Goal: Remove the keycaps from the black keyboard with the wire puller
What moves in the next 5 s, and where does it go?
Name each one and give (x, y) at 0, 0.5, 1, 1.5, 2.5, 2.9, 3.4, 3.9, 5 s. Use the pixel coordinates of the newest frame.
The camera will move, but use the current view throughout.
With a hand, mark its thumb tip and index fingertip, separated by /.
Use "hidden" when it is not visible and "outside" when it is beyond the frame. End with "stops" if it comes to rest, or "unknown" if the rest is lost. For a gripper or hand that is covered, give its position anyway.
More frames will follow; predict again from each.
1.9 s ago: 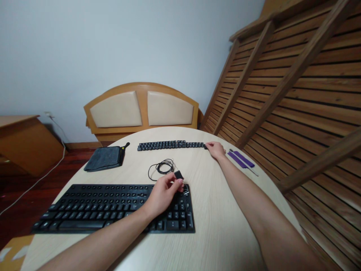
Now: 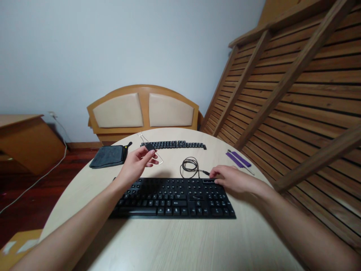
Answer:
black keyboard: (168, 197) (168, 197) (192, 200) (207, 198) (209, 193) stops
wire keycap puller: (151, 148) (149, 149) (150, 149) (158, 161) (162, 163) (158, 161) (157, 170) (155, 171) (151, 176)
left hand: (158, 150)/(153, 157) (157, 151)/(151, 158) (158, 153)/(153, 159) (162, 165)/(161, 169) (147, 224)/(160, 180) (148, 204)/(157, 176) (150, 192)/(147, 190) (151, 191)/(148, 191) (151, 192)/(146, 193)
right hand: (213, 180)/(209, 179) (182, 216)/(171, 179) (212, 214)/(196, 182) (216, 198)/(206, 175) (159, 172)/(161, 163) (155, 166)/(156, 162) (152, 174)/(152, 171) (151, 175)/(151, 172) (148, 183)/(148, 187)

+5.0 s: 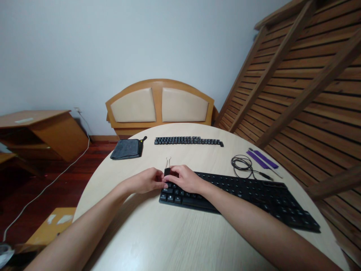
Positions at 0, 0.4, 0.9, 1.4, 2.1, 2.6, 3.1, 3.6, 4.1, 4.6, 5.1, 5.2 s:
wire keycap puller: (168, 172) (168, 170) (173, 162) (179, 156) (178, 157) (178, 157) (177, 158) (181, 164) (180, 170) (182, 170) (178, 175) (178, 177)
wide black keycap: hidden hidden (167, 173) (163, 158) (158, 146) stops
left hand: (168, 186)/(163, 187) (168, 186)/(161, 187) (168, 181)/(166, 177) (162, 159)/(160, 159) (156, 147)/(156, 146) (155, 147)/(156, 145) (156, 147)/(156, 144) (166, 171)/(171, 166) (173, 190)/(176, 178) (173, 191)/(174, 184) stops
right hand: (165, 178)/(164, 182) (165, 176)/(165, 182) (167, 166)/(167, 170) (173, 159)/(173, 162) (172, 160)/(172, 163) (172, 161)/(172, 164) (172, 162)/(171, 164) (176, 170)/(178, 164) (175, 176)/(178, 167) (176, 172)/(176, 171) (172, 179)/(173, 180) (172, 181)/(172, 182)

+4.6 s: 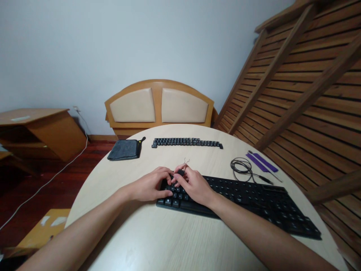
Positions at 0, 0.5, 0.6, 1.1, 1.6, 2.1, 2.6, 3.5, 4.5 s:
wire keycap puller: (180, 173) (177, 178) (176, 180) (175, 179) (179, 173) (184, 168) (187, 165) stops
black keycap: hidden hidden hidden hidden hidden (177, 181) (179, 178) (180, 178) (171, 150)
left hand: (171, 194)/(172, 187) (170, 194)/(173, 188) (170, 194)/(171, 189) (170, 192)/(171, 188) (173, 190)/(172, 187) (176, 184)/(175, 182) (176, 181)/(176, 176) (176, 181)/(181, 178) (169, 152)/(171, 149)
right hand: (175, 175)/(174, 174) (171, 182)/(171, 182) (170, 184)/(170, 184) (170, 183)/(175, 186) (173, 176)/(173, 183) (178, 168)/(175, 174) (179, 165)/(178, 173) stops

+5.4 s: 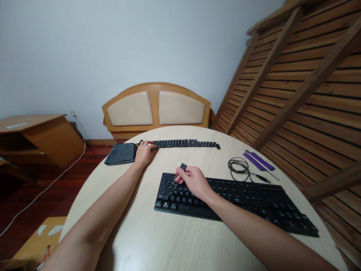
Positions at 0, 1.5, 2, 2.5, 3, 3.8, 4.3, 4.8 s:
wire keycap puller: (183, 167) (179, 172) (178, 175) (181, 173) (192, 169) (199, 172) (201, 173) (202, 174)
left hand: (156, 149)/(157, 148) (170, 184)/(174, 177) (171, 184)/(175, 179) (171, 184)/(176, 176) (169, 183)/(177, 181) (182, 194)/(183, 188) (189, 206)/(191, 191) (191, 208)/(192, 194)
right hand: (176, 168)/(175, 176) (173, 174)/(173, 183) (173, 177)/(175, 188) (175, 175)/(178, 184) (186, 164)/(185, 169) (192, 173)/(191, 177) (194, 174)/(193, 179) (194, 175)/(194, 180)

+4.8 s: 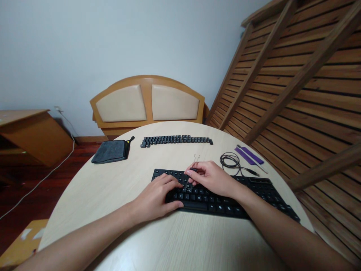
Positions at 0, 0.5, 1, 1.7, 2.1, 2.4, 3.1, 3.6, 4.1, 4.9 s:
wire keycap puller: (193, 170) (196, 169) (197, 173) (198, 179) (197, 184) (197, 186) (199, 184) (198, 182) (199, 178) (199, 172)
left hand: (182, 204)/(183, 190) (180, 203)/(180, 191) (179, 200)/(179, 190) (184, 202)/(184, 191) (184, 202)/(184, 193) (184, 202)/(183, 192) (183, 202)/(182, 191) (191, 202)/(183, 187) (194, 199)/(192, 191) (186, 190)/(187, 184)
right hand: (185, 172)/(185, 176) (189, 172)/(188, 175) (191, 178)/(189, 179) (191, 185)/(191, 189) (190, 192)/(188, 193) (191, 193)/(187, 192) (191, 189)/(198, 194) (192, 189)/(198, 196) (192, 185)/(194, 192) (190, 176)/(188, 182)

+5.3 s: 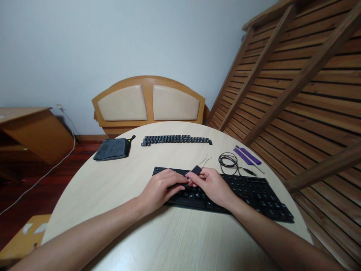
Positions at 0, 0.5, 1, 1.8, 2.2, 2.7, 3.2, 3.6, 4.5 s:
black keycap: (186, 185) (185, 186) (185, 184) (187, 189) (188, 191) stops
left hand: (183, 187)/(189, 183) (185, 190)/(188, 187) (184, 186)/(187, 181) (187, 192)/(191, 187) (188, 194)/(189, 189) (190, 194)/(189, 189) (190, 195)/(189, 191) (190, 195)/(189, 190) (187, 197)/(192, 195)
right hand: (187, 174)/(187, 180) (189, 171)/(183, 176) (191, 168)/(183, 170) (191, 171)/(183, 171) (190, 172)/(182, 172) (189, 172)/(183, 177) (189, 172)/(186, 182) stops

